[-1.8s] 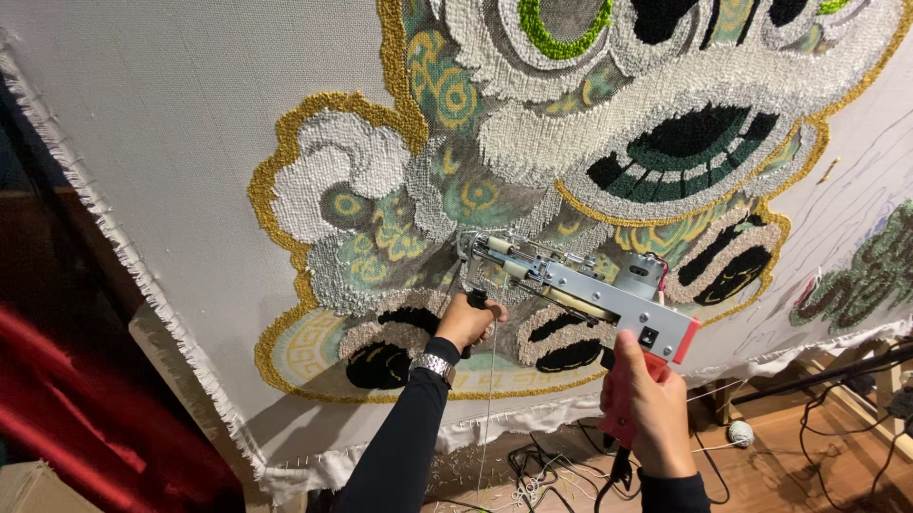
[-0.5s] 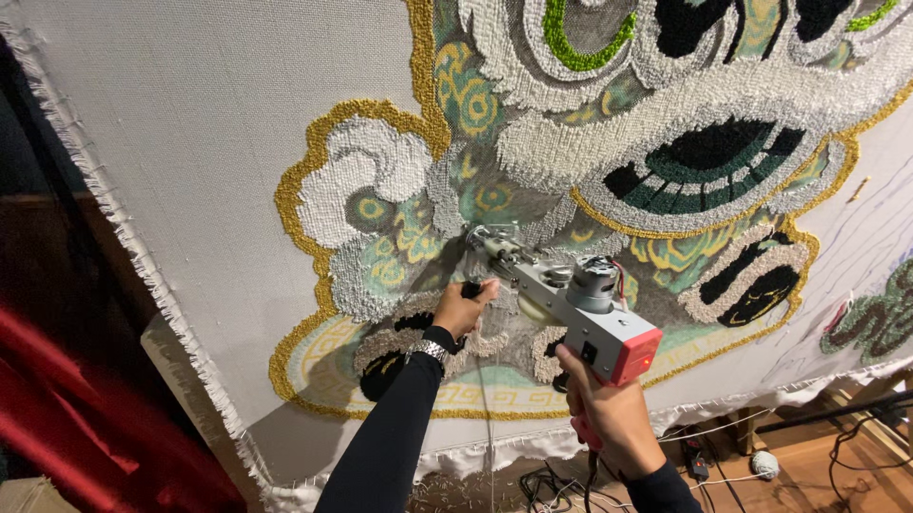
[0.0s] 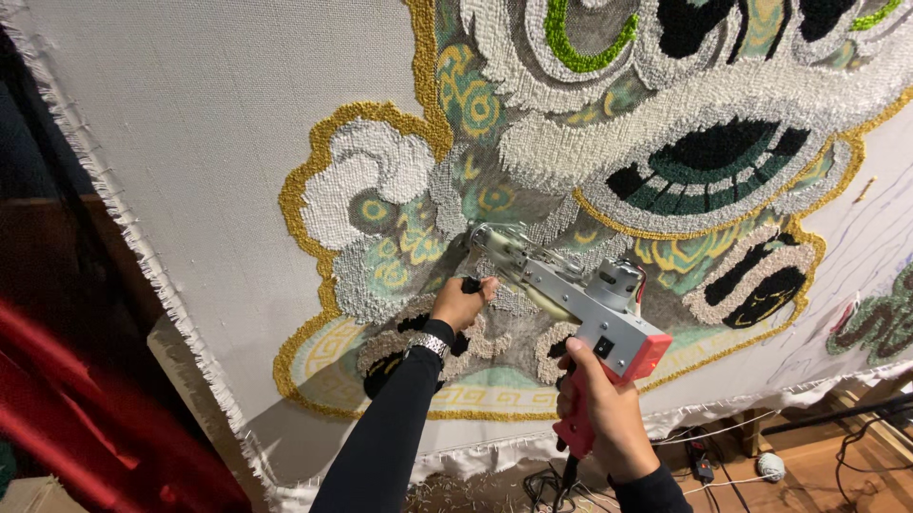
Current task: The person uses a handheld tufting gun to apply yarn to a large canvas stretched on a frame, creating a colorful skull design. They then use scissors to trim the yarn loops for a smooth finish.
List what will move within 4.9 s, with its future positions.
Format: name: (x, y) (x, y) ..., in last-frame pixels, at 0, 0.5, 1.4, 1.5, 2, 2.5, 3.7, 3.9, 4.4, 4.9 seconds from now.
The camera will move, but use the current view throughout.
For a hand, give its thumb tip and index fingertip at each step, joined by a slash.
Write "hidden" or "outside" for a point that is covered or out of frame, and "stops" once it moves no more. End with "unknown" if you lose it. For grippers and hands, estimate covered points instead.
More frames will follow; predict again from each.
silver tufting gun with red handle: (573, 311) (579, 305) (650, 330) (652, 331) (620, 332) (607, 322) (567, 309) (571, 309) (578, 304) (607, 305)
left hand: (496, 279)/(490, 295) (496, 283)/(486, 300) (548, 314)/(543, 319) (544, 315)/(546, 316) (522, 323)/(526, 324) (513, 316)/(518, 318) (493, 283)/(493, 290) (494, 281)/(491, 294) (499, 279)/(496, 291) (529, 298)/(521, 290)
right hand: (574, 344)/(565, 364) (588, 345)/(568, 361) (689, 382)/(642, 383) (685, 382)/(637, 383) (659, 385)/(617, 390) (641, 370)/(600, 378) (565, 354)/(565, 372) (569, 349)/(563, 369) (579, 347)/(568, 365) (643, 356)/(621, 368)

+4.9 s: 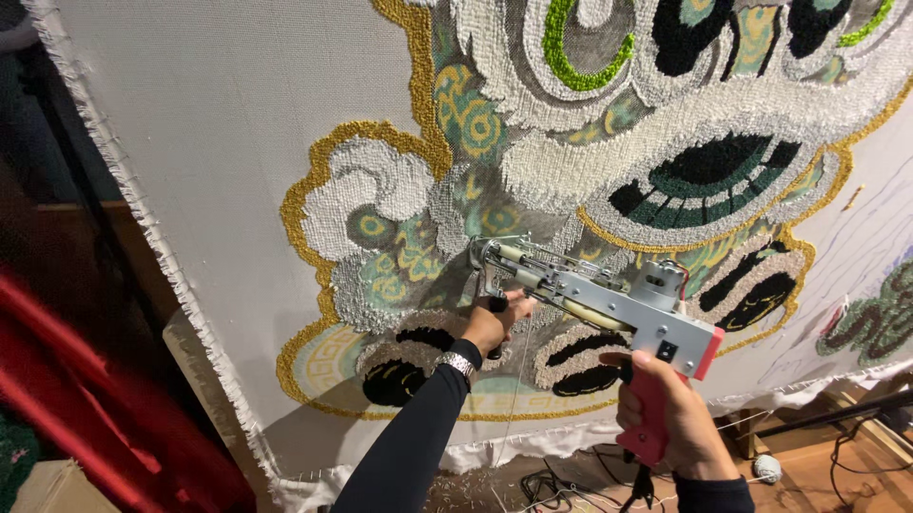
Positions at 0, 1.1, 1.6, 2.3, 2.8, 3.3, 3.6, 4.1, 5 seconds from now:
silver tufting gun with red handle: (606, 309) (621, 322) (594, 309) (569, 301) (575, 291) (579, 289) (593, 292) (644, 315) (620, 311)
left hand: (531, 302)/(524, 294) (530, 316)/(529, 323) (516, 302)/(514, 309) (493, 283)/(487, 294) (490, 276)/(483, 294) (492, 277)/(485, 295) (511, 282)/(504, 288) (545, 298)/(544, 306) (528, 303)/(530, 303)
right hand: (639, 357)/(619, 369) (657, 370)/(615, 374) (614, 354)/(587, 364) (570, 344)/(568, 364) (580, 329)/(561, 351) (589, 330)/(568, 352) (610, 336)/(577, 350) (683, 367)/(634, 372) (654, 357)/(608, 370)

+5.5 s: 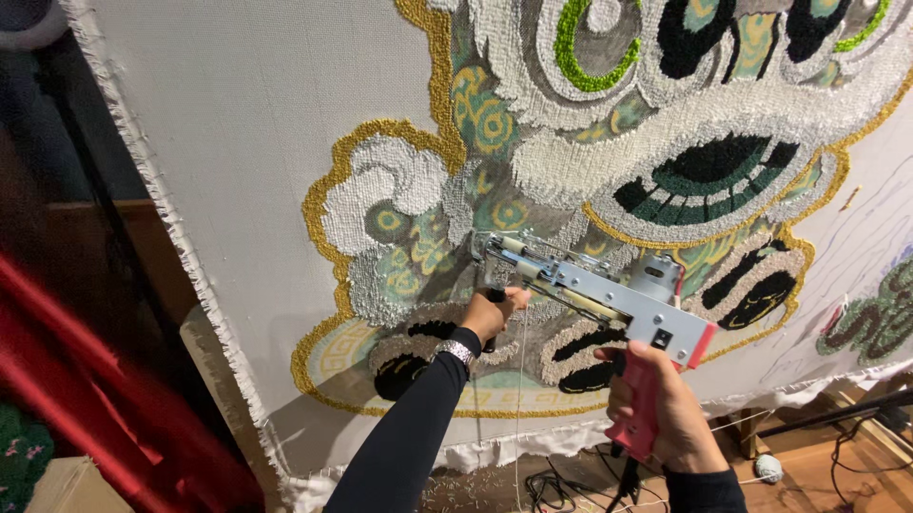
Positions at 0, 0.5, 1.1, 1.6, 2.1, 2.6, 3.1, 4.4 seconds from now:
silver tufting gun with red handle: (605, 301) (560, 298) (573, 286) (579, 286) (618, 296) (653, 324) (642, 355) (621, 347)
left hand: (525, 294)/(525, 294) (497, 276)/(496, 293) (492, 267)/(487, 290) (495, 268)/(484, 288) (538, 287)/(537, 282) (562, 305)/(557, 303) (564, 333)/(547, 331) (480, 261)/(469, 262)
right hand: (634, 345)/(597, 356) (560, 338)/(573, 331) (575, 329)/(566, 348) (585, 328)/(570, 346) (648, 343)/(608, 348) (694, 385)/(644, 381) (686, 425)/(634, 417) (658, 416)/(613, 409)

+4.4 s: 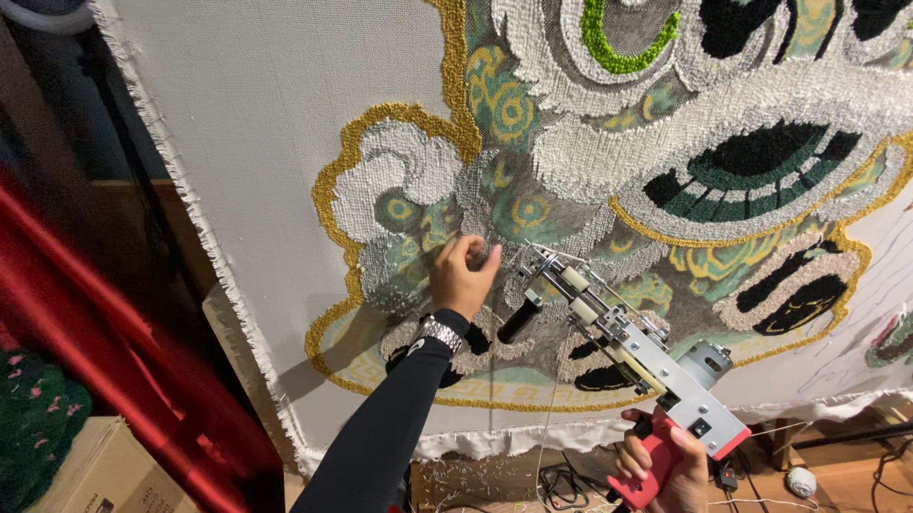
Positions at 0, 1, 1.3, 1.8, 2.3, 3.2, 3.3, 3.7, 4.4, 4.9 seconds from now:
silver tufting gun with red handle: (642, 351) (609, 346) (577, 339) (561, 343) (593, 346) (819, 340) (865, 353) outside outside outside
left hand: (494, 250)/(482, 250) (519, 337)/(498, 302) (492, 333)/(488, 328) (470, 359)/(478, 351) (498, 368)/(505, 357) (731, 361)/(701, 364) (780, 367)/(748, 368) outside/(908, 398) outside outside
right hand: (677, 430)/(627, 416) (683, 406)/(608, 406) (670, 375)/(596, 395) (666, 344)/(587, 378) (700, 350)/(640, 358) (802, 402)/(819, 397) (833, 416)/(851, 412) (908, 452)/outside outside outside

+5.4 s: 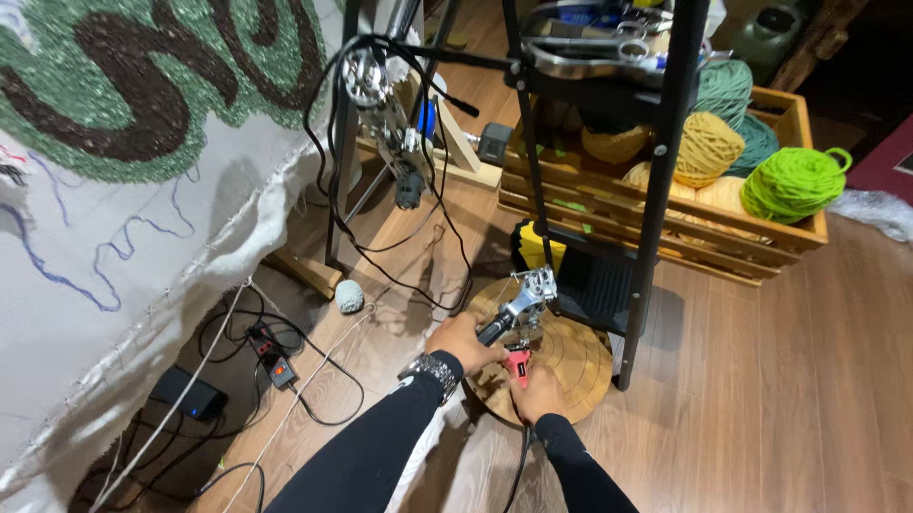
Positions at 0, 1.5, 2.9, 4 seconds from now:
silver tufting gun with red handle: (522, 322) (580, 439) hidden hidden
small steel scissors: (613, 53) (544, 242) outside outside
left hand: (508, 353)/(482, 327) (468, 282)/(472, 276) outside outside
right hand: (516, 375)/(535, 367) (549, 243)/(545, 233) outside outside

